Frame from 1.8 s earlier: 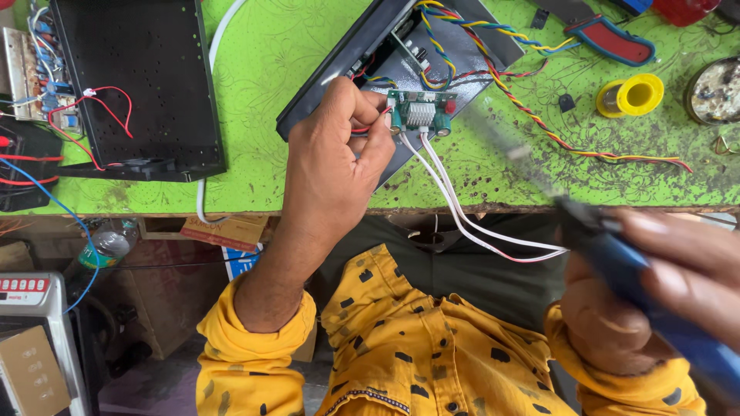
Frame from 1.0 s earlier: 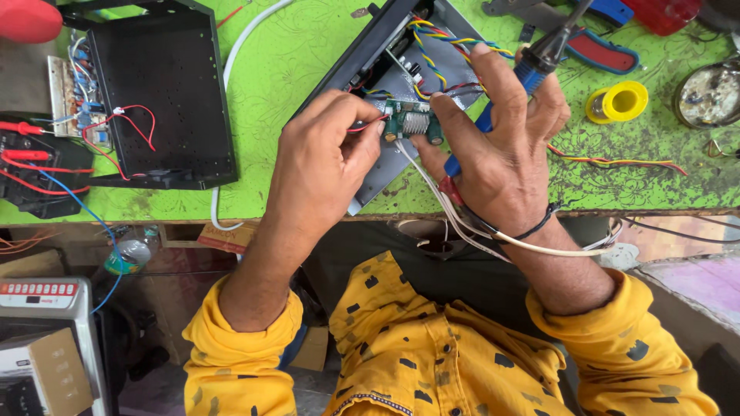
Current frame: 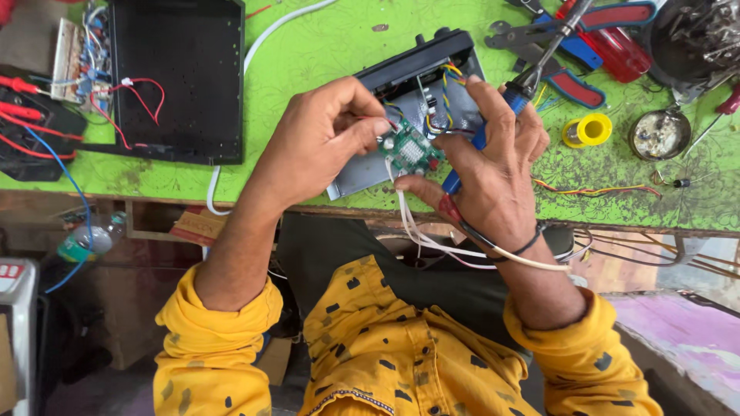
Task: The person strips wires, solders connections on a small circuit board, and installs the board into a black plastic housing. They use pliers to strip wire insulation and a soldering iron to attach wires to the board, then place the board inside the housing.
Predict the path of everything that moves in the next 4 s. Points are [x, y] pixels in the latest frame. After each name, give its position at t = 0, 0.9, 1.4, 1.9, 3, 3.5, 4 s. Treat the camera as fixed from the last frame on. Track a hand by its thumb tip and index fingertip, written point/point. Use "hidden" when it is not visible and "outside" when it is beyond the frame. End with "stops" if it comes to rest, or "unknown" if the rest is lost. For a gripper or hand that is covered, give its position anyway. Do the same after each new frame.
blue soldering iron: [517, 95] [528, 109] [553, 143] [551, 130] [548, 155] [557, 192] [575, 238]
green circuit board with heatsink and wires: [410, 150] [414, 152] [407, 175] [424, 171] [436, 173] [437, 219] [437, 265]
left hand: [387, 126]/[381, 120] [398, 122]/[387, 119] [382, 189]/[371, 177] [427, 204]/[404, 161] [430, 197]/[403, 163] [426, 237]/[397, 210] unknown
right hand: [400, 189]/[441, 149] [404, 191]/[443, 149] [425, 215]/[457, 176] [455, 186]/[454, 171] [453, 204]/[470, 179] [462, 232]/[493, 202] [474, 268]/[504, 236]

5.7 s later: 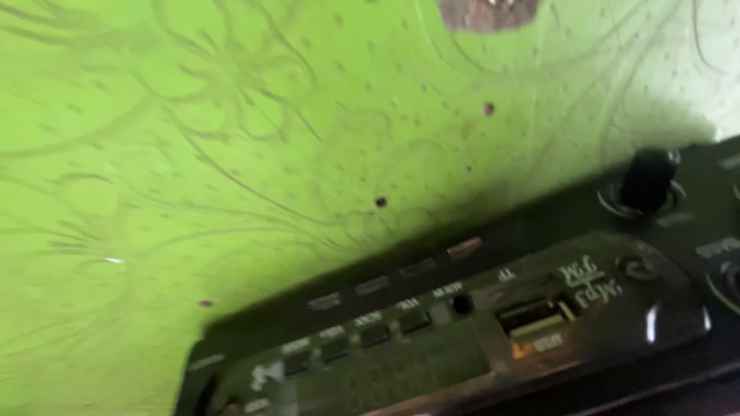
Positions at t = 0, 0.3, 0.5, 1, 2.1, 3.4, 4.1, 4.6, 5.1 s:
blue soldering iron: hidden outside outside outside outside [624, 256] outside outside outside
green circuit board with heatsink and wires: hidden [493, 377] [618, 358] [673, 251] [524, 326] hidden [377, 358] [372, 358] [366, 357]
black and grey housing with knobs: [486, 324] [486, 324] [486, 324] outside [476, 95] outside stops

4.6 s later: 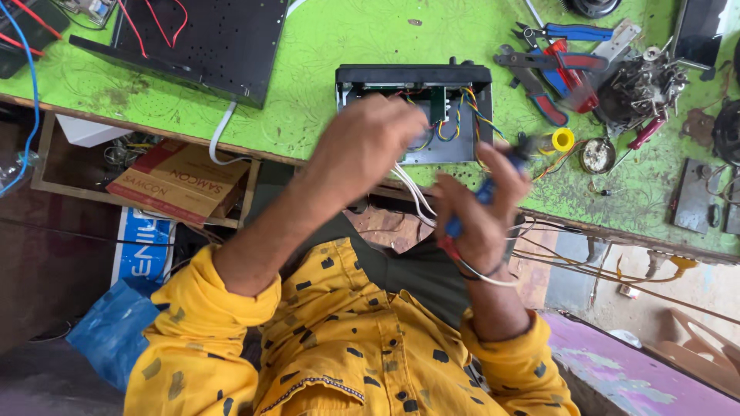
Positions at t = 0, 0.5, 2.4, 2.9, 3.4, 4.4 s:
blue soldering iron: [517, 156] outside hidden hidden hidden outside
black perforated metal cover: [191, 46] [191, 46] [191, 46] outside outside [225, 4]
red and grey wire stripper: [540, 73] [540, 73] [540, 73] [540, 73] [540, 73] [566, 12]
blue-handled cutters: [561, 35] [561, 35] [561, 35] [561, 35] [561, 35] [532, 8]
thick red-handled screwdriver: [575, 81] [575, 81] [575, 81] [575, 81] [575, 81] [574, 38]
left hand: [414, 130]/[418, 124] [371, 179]/[368, 161] [265, 118]/[187, 42] [162, 67]/[101, 9] [174, 77]/[114, 18] [274, 115]/[266, 113]
right hand: [429, 191]/[443, 176] outside unknown

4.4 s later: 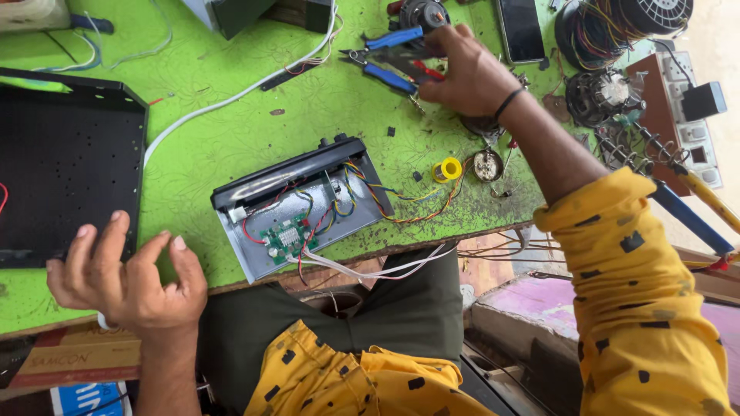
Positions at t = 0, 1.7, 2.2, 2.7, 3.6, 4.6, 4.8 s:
red and grey wire stripper: [410, 55] [375, 68] [375, 68] hidden hidden hidden hidden
blue-handled cutters: [382, 58] [354, 18] hidden hidden hidden hidden hidden
thick red-handled screwdriver: [428, 72] [399, 75] [399, 75] hidden hidden hidden hidden
round magnet covered in metal scraps: [488, 113] [574, 54] [482, 101] hidden hidden hidden hidden
wooden parts drawer: hidden [310, 276] [337, 293] [336, 299] [333, 307] stops
left hand: [172, 247]/[164, 245] [332, 282]/[311, 250] [347, 328]/[325, 306] [318, 346]/[297, 318] [313, 385]/[299, 359] unknown
right hand: [420, 88]/[426, 34] [572, 114]/[581, 64] [482, 130]/[487, 70] [518, 217]/[496, 201] [429, 312]/[405, 297] [366, 363]/[361, 310] [394, 354]/[404, 311]

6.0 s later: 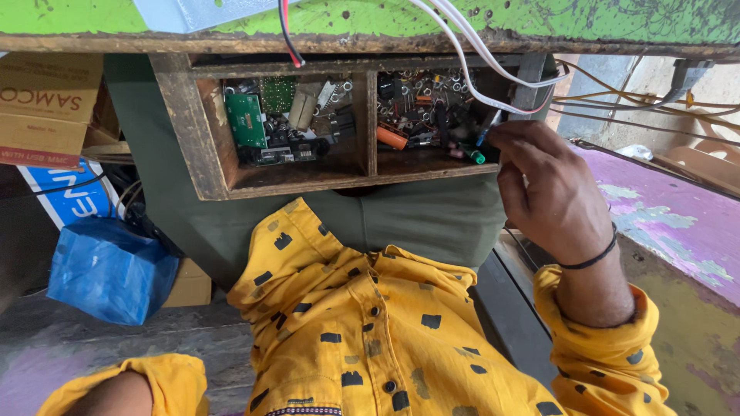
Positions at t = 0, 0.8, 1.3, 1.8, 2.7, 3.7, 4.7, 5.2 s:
small flat green circuit board: [245, 119] [245, 119] [245, 119] [244, 101] [286, 107] stops
taped strip of diodes: hidden hidden hidden hidden hidden hidden [331, 125] [350, 147]
right hand: [504, 165]/[489, 137] [484, 179]/[463, 155] [394, 168]/[407, 132] [425, 175]/[438, 129] [431, 184]/[445, 143] [428, 191]/[436, 149] [390, 179]/[396, 146] [376, 175]/[382, 156]

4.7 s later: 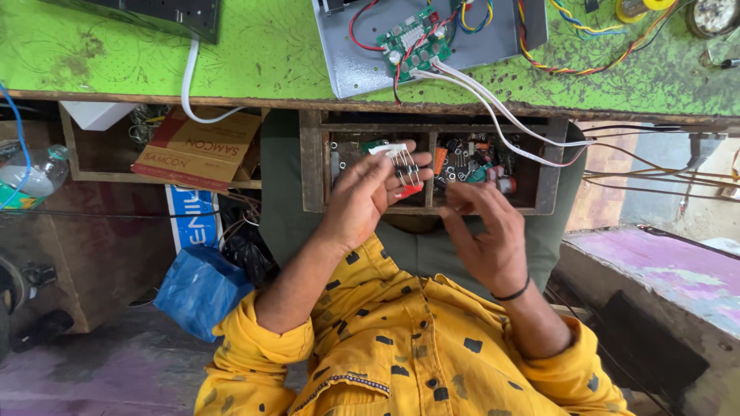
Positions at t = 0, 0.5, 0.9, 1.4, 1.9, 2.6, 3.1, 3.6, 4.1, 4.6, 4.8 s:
taped strip of diodes: [404, 170] [416, 187] [435, 208] [453, 243] [466, 263] [478, 245] [487, 294] hidden hidden hidden hidden
single black diode: hidden hidden hidden hidden hidden [517, 221] [679, 217] [569, 209] [449, 151] [419, 162] [454, 188]
left hand: [382, 158]/[412, 145] [420, 198]/[429, 164] [438, 217]/[446, 189] [454, 243]/[461, 223] [469, 251]/[467, 247] [500, 247]/[500, 222] [496, 279]/[498, 270] [483, 209]/[484, 176] [437, 177]/[437, 149] [406, 183]/[409, 160] [439, 208]/[447, 182]
right hand: [445, 210]/[451, 184] [434, 208]/[440, 193] [439, 222]/[449, 212] [465, 251]/[465, 236] [480, 260]/[482, 262] [518, 237]/[525, 227] [671, 229]/[664, 219] [575, 213]/[578, 209] [469, 156]/[467, 142] [433, 155]/[434, 141] [470, 181]/[475, 174]

